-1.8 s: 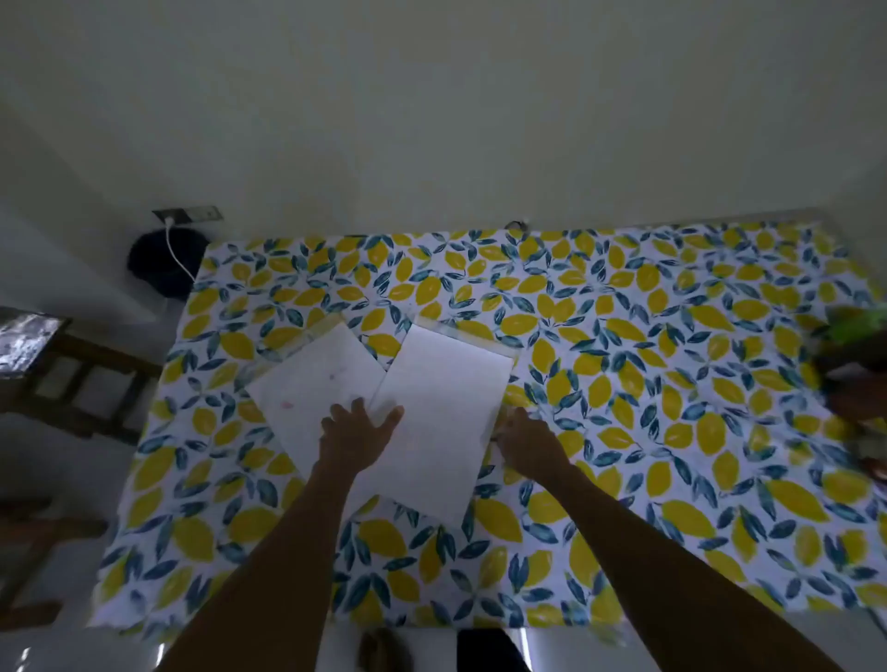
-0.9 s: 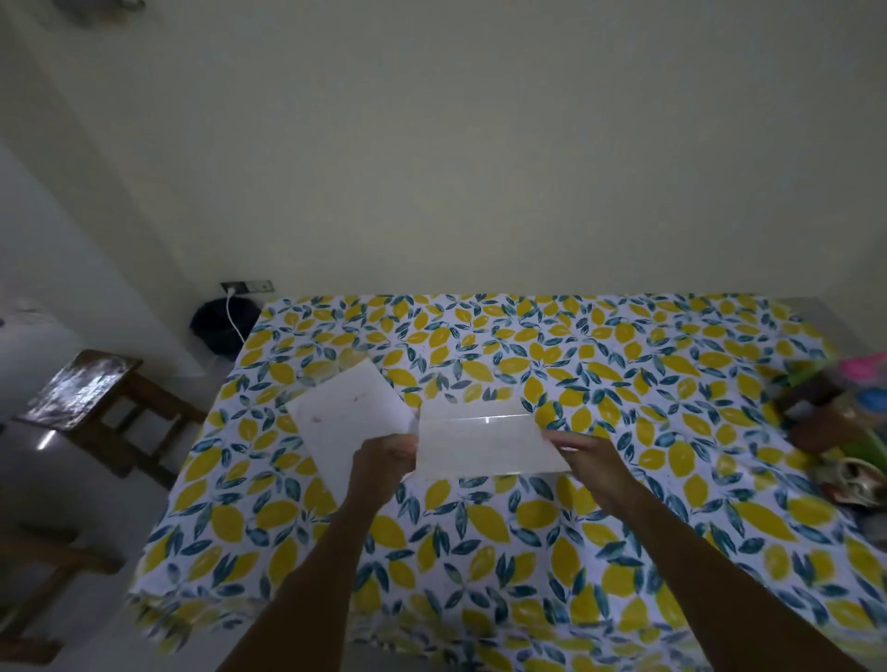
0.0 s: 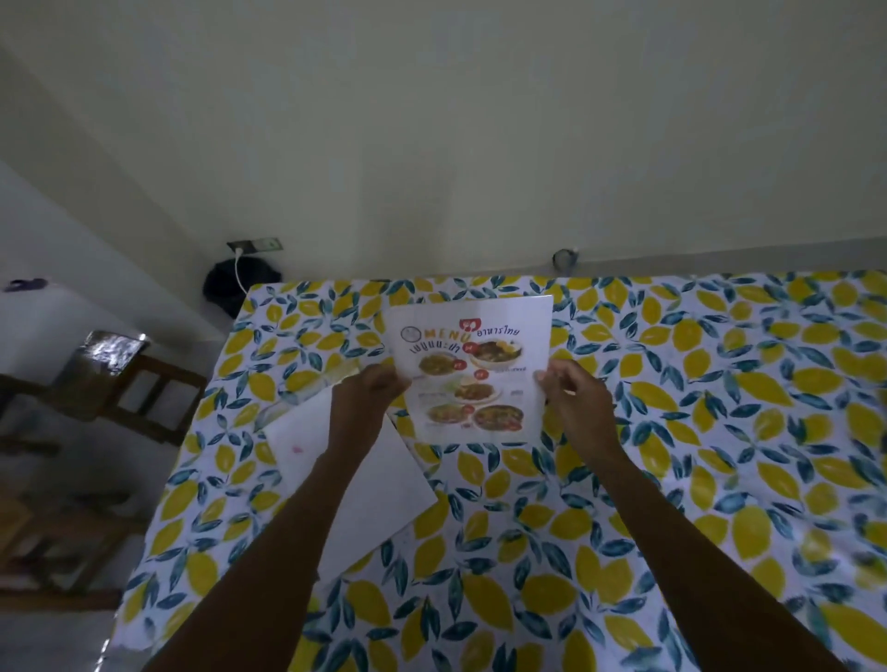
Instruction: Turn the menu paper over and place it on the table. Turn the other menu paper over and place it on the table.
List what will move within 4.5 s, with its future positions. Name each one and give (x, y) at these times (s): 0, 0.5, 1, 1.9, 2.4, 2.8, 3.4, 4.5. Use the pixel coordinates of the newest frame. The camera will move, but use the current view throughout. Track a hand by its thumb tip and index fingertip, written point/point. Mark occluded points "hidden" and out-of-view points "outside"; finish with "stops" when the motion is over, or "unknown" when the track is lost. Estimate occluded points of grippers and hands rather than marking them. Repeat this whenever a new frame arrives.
Chinese food menu in clear stand: (353, 478) (353, 478) (353, 478) (322, 495) (242, 527) (245, 464) (304, 382) (304, 382)
left hand: (406, 384)/(400, 387) (410, 385)/(404, 390) (409, 394)/(397, 395) (270, 555)/(279, 562) (164, 544)/(170, 521) (161, 451)/(159, 463) (238, 384)/(236, 377) (273, 450)/(263, 432)
right hand: (543, 371)/(541, 374) (538, 383)/(539, 378) (533, 403)/(543, 408) (379, 520)/(404, 513) (289, 556)/(322, 540) (307, 451)/(322, 447) (370, 407)/(372, 418) (413, 445)/(427, 423)

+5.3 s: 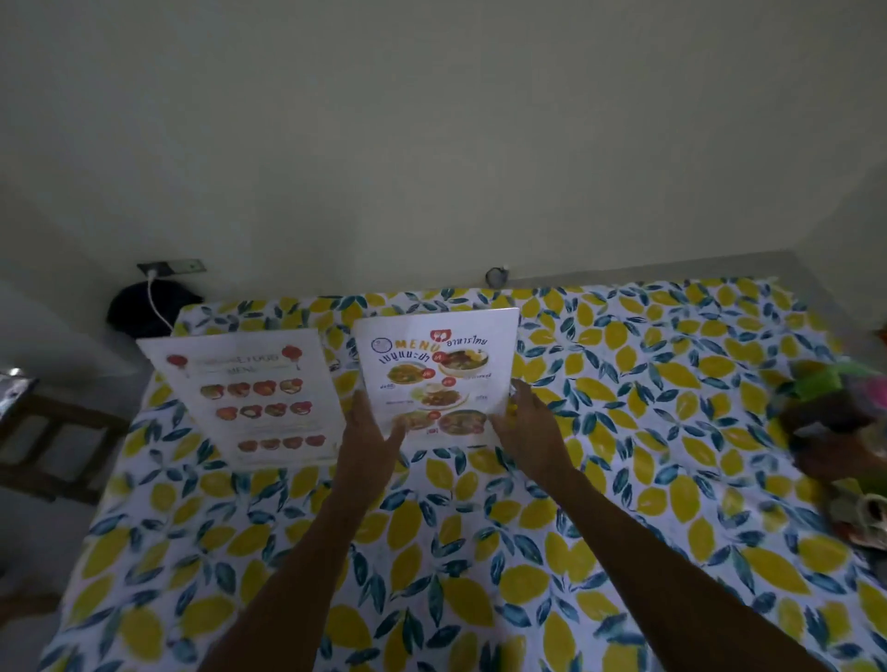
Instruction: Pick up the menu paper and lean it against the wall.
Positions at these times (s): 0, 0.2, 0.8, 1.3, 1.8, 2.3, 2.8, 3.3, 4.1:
Thai food menu in clear stand: (439, 381) (437, 381) (525, 392) (773, 325) (841, 235) (774, 244) (767, 246) (775, 251) (775, 251)
left hand: (405, 421)/(361, 389) (392, 425)/(375, 411) (461, 426)/(444, 407) (689, 358)/(675, 335) (783, 270)/(772, 255) (735, 269)/(721, 260) (733, 272)/(713, 266) (746, 276)/(721, 265) (579, 441)/(525, 402)
right hand: (493, 417)/(512, 386) (491, 409)/(502, 404) (584, 432)/(610, 437) (842, 383)/(872, 363) (882, 274)/outside (812, 275)/(824, 269) (808, 277)/(818, 279) (845, 282)/(847, 271) (660, 417)/(661, 370)

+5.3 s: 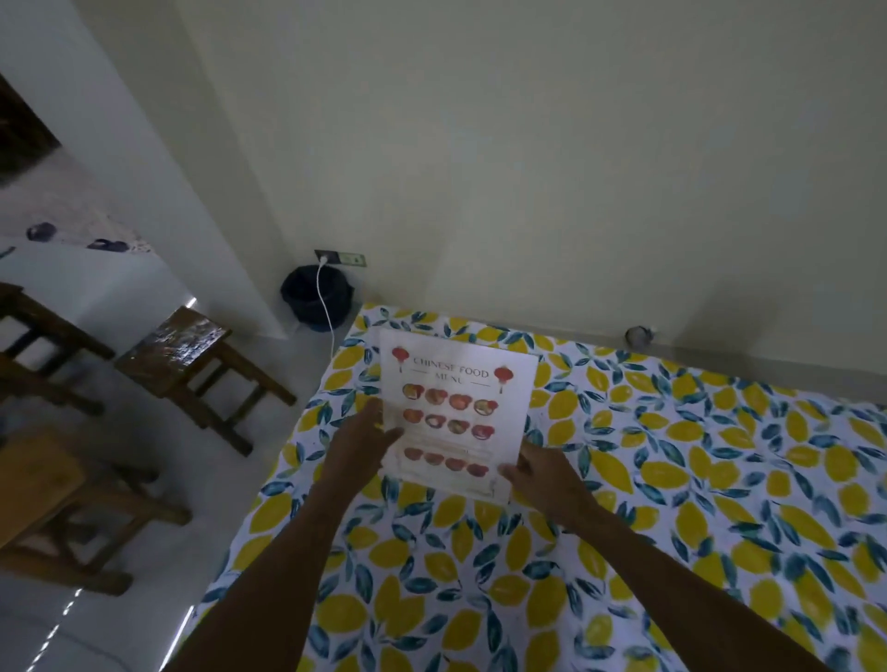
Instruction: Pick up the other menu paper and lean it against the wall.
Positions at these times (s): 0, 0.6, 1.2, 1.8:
Chinese food menu in clear stand: (452, 416) (404, 283) (395, 277) (395, 278)
left hand: (403, 430)/(384, 407) (368, 302)/(364, 285) (363, 300)/(361, 294) (363, 300)/(357, 294)
right hand: (499, 467)/(511, 472) (454, 329)/(464, 329) (442, 321)/(455, 322) (440, 324)/(454, 321)

